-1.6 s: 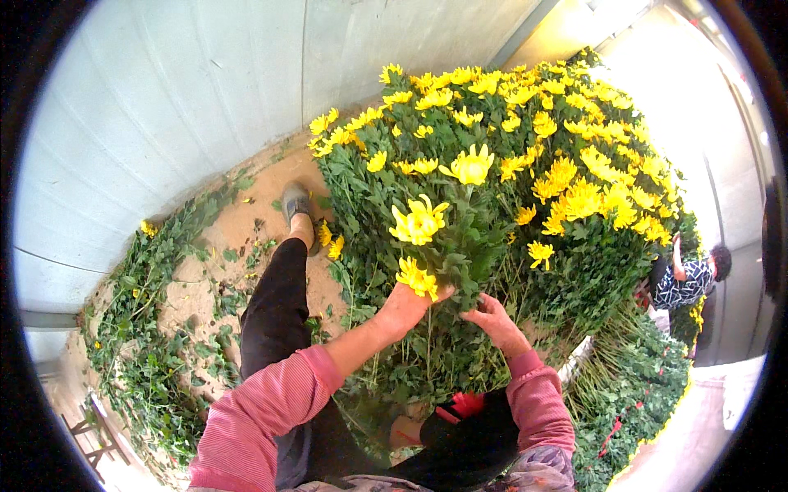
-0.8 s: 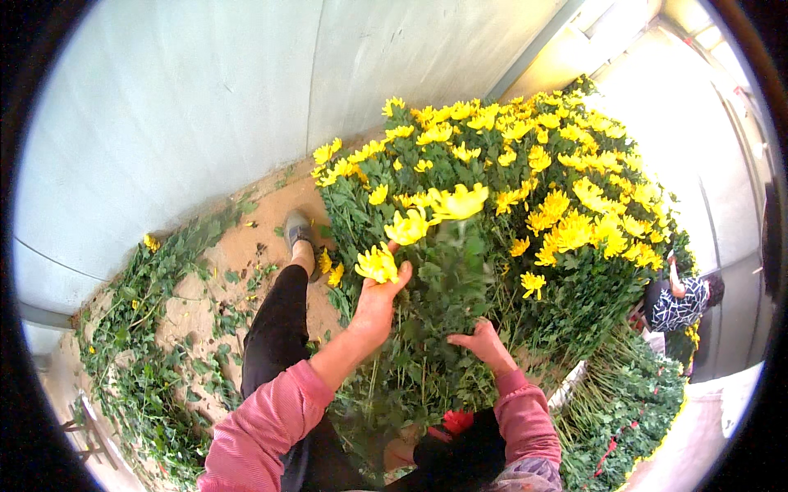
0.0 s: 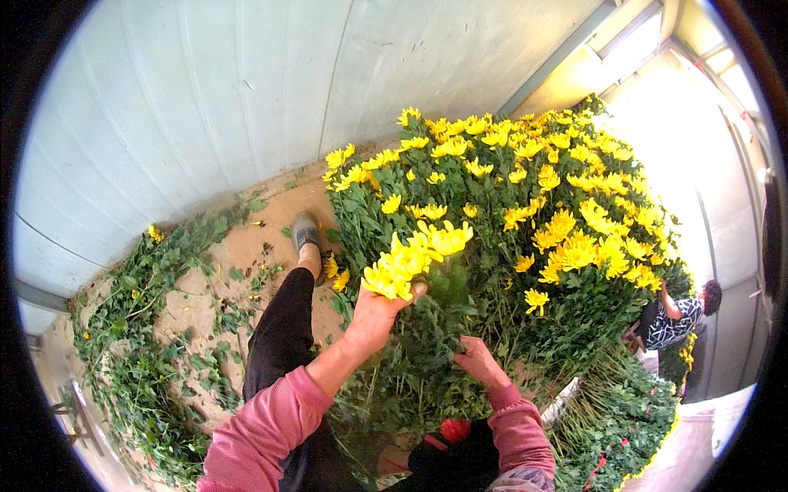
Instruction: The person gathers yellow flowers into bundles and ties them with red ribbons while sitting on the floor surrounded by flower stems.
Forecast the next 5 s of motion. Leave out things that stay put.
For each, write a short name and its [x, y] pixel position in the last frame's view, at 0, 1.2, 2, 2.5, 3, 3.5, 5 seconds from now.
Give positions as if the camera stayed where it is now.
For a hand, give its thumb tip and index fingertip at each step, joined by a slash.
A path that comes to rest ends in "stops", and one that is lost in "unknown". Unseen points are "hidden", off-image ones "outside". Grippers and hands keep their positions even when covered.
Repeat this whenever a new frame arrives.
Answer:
bunch of yellow chrysanthemums: [421, 283] [404, 250] [384, 273] [383, 313] [388, 319] [392, 318] [391, 334]
leafy yellow chrysanthemum stems: hidden hidden [441, 260] [441, 260] [463, 257] [512, 249] hidden
left hand: [426, 289]/[415, 263] [418, 285]/[406, 279] [388, 290]/[384, 284] [409, 321]/[405, 332] [418, 328]/[418, 334] [419, 326]/[416, 335] [413, 350]/[409, 356]
right hand: [452, 352]/[452, 346] [438, 342]/[439, 329] [426, 358]/[432, 337] [440, 311]/[451, 300] [456, 277]/[471, 268] [508, 278]/[521, 269] [424, 287]/[432, 276]

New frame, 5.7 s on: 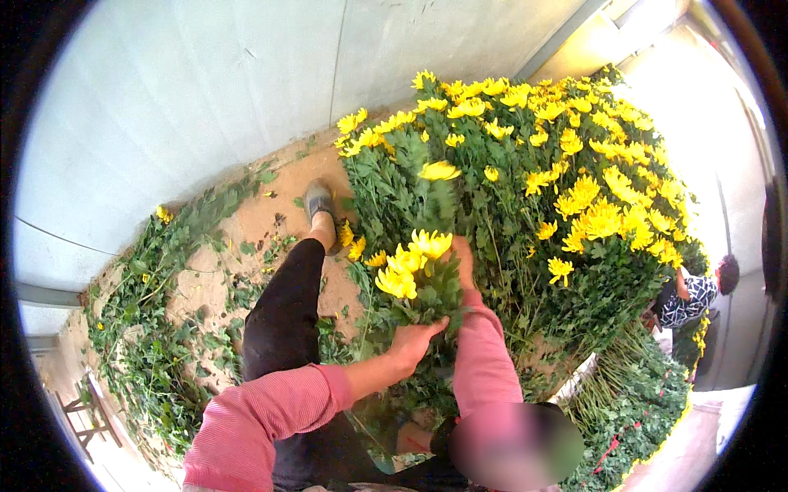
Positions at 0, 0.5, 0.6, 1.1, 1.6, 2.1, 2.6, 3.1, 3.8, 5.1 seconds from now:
bunch of yellow chrysanthemums: [421, 295] [427, 287] [419, 283] [419, 241] [404, 251] [448, 261] [466, 280] [460, 286] [346, 301] [291, 318]
leafy yellow chrysanthemum stems: [446, 215] [584, 255] [626, 270] hidden hidden hidden hidden hidden hidden hidden
green leafy sprig: hidden hidden hidden hidden [522, 320] outside hidden hidden hidden hidden
yellow chrysanthemum stem: hidden hidden hidden hidden hidden hidden hidden hidden [468, 303] [389, 297]
left hand: [442, 319]/[433, 321] [444, 309]/[437, 318] [443, 302]/[436, 310] [426, 280]/[415, 276] [430, 282]/[425, 283] [458, 310]/[464, 295] [433, 329]/[463, 311] [461, 332]/[468, 307] [366, 328]/[368, 321] [332, 340]/[323, 318]
right hand: [433, 244]/[440, 246] [665, 212]/[658, 205] [684, 214]/[681, 203] [482, 273]/[483, 255] [472, 308]/[462, 303] [484, 288]/[506, 241] [496, 290]/[497, 272] [471, 301]/[479, 275] [470, 324]/[486, 306] [406, 302]/[409, 291]

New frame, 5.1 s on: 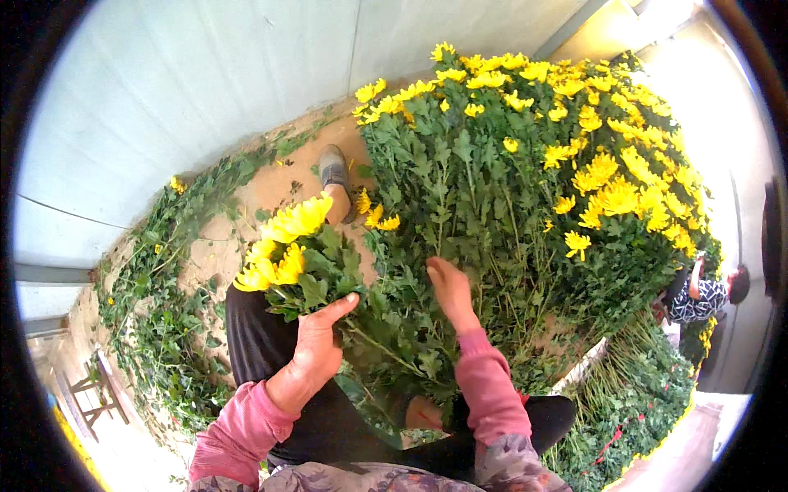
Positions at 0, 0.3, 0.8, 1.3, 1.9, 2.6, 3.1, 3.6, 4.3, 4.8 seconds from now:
bunch of yellow chrysanthemums: [314, 277] [326, 268] [374, 280] [309, 278] [309, 282] [338, 274] [344, 271] [338, 278] [333, 280] [343, 278]
yellow chrysanthemum stem: [412, 264] [425, 259] [427, 287] hidden hidden hidden hidden hidden hidden hidden
yellow chrysanthemum stem: hidden hidden hidden hidden hidden [528, 167] [464, 208] [438, 223] [428, 233] [428, 233]
yellow chrysanthemum stem: [515, 182] [515, 182] [515, 182] [515, 182] [515, 182] [515, 182] [515, 182] [515, 182] [515, 182] [504, 215]
left hand: [355, 301]/[346, 278] [368, 295]/[364, 276] [407, 302]/[409, 292] [347, 307]/[347, 294] [339, 319]/[347, 294] [367, 321]/[364, 295] [374, 324]/[375, 306] [369, 320]/[368, 298] [358, 336]/[368, 305] [374, 330]/[377, 306]
right hand: [430, 271]/[433, 260] [423, 276]/[430, 257] [446, 329]/[445, 299] [415, 287]/[414, 268] [413, 236]/[416, 223] [527, 210]/[528, 205] [491, 229]/[496, 232] [482, 240]/[490, 238] [497, 211]/[501, 197] [502, 206]/[505, 198]

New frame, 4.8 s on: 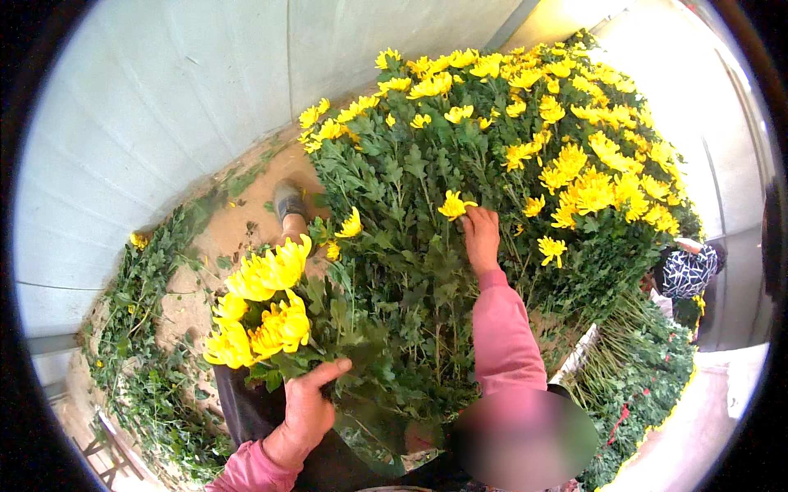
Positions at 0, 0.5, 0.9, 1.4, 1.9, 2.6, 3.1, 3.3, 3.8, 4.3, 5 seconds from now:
bunch of yellow chrysanthemums: [302, 332] [324, 313] [330, 330] [305, 309] [309, 327] [283, 312] [288, 312] [301, 316] [335, 335] [311, 358] [323, 320]
yellow chrysanthemum stem: [392, 258] [392, 258] [392, 258] [392, 258] [392, 258] [392, 258] [462, 244] [468, 255] hidden hidden hidden
yellow chrysanthemum stem: [465, 234] outside hidden hidden hidden hidden hidden hidden hidden hidden hidden
left hand: [343, 379]/[341, 357] [365, 350]/[359, 326] [376, 363]/[377, 339] [315, 327]/[321, 299] [343, 353]/[333, 323] [316, 332]/[298, 303] [316, 333]/[298, 305] [331, 341]/[321, 310] [332, 380]/[336, 327] [281, 325]/[308, 301] [315, 332]/[314, 300]
right hand: [465, 217]/[467, 209] [464, 323]/[478, 296] [378, 337]/[375, 329] [374, 405]/[390, 354] [455, 285]/[406, 260] [410, 288]/[421, 273] [472, 284]/[474, 281] [468, 295]/[460, 310] [408, 379]/[391, 360] [318, 276]/[260, 254] [466, 321]/[464, 324]

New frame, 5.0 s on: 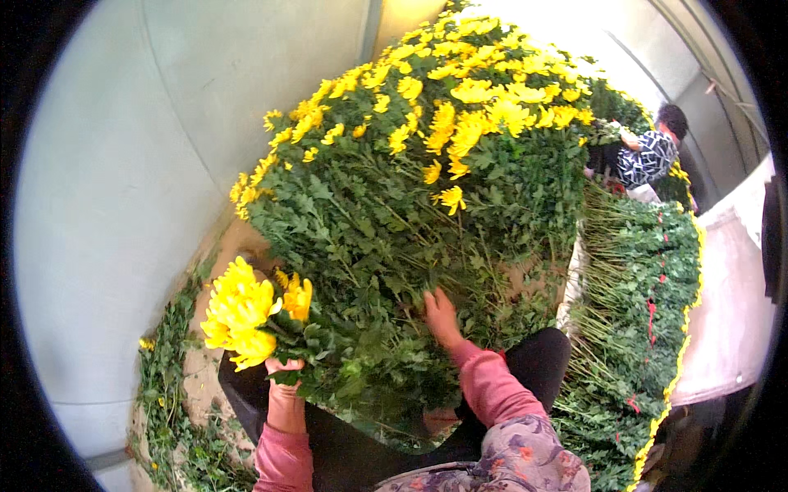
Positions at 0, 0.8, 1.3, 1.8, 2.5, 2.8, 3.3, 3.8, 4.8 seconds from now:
bunch of yellow chrysanthemums: [295, 335] [277, 335] [270, 334] [270, 315] [269, 331] [225, 343] [240, 328] stops
leafy yellow chrysanthemum stems: hidden [377, 195] [366, 195] [346, 212] hidden hidden hidden hidden hidden
leafy yellow chrysanthemum stems: hidden hidden hidden hidden hidden hidden [343, 242] [361, 239] [334, 276]
left hand: [292, 346]/[284, 322] [290, 346]/[296, 329] [281, 352]/[291, 335] [288, 330]/[280, 316] [299, 336]/[284, 321] [248, 351]/[236, 332] [269, 334]/[253, 320] [271, 333]/[253, 321] [268, 339]/[253, 330]
right hand: [423, 294]/[426, 298] [365, 253]/[391, 230] [382, 251]/[394, 214] [416, 256]/[418, 219] [347, 362]/[326, 340] [436, 329]/[444, 310] [384, 285]/[382, 269] [406, 262]/[404, 247] [368, 314]/[357, 298]

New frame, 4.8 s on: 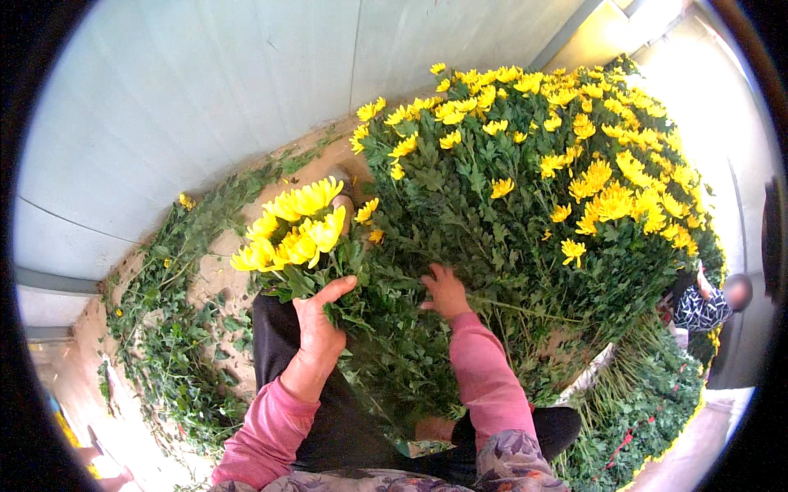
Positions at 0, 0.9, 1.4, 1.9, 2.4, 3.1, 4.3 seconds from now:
bunch of yellow chrysanthemums: [318, 261] [332, 255] [346, 249] [344, 255] [332, 259] [325, 260] [320, 262]
leafy yellow chrysanthemum stems: [419, 246] [452, 230] [477, 233] [504, 276] [547, 186] [646, 188] hidden
left hand: [349, 286]/[333, 265] [365, 279]/[350, 259] [383, 277]/[366, 252] [377, 278]/[366, 259] [367, 285]/[351, 262] [360, 274]/[345, 256] [355, 286]/[338, 260]
right hand: [427, 299]/[427, 279] [481, 265]/[490, 245] [482, 289]/[485, 261] [493, 312]/[491, 292] [542, 214]/[558, 206] [675, 184]/[661, 195] [442, 263]/[453, 249]

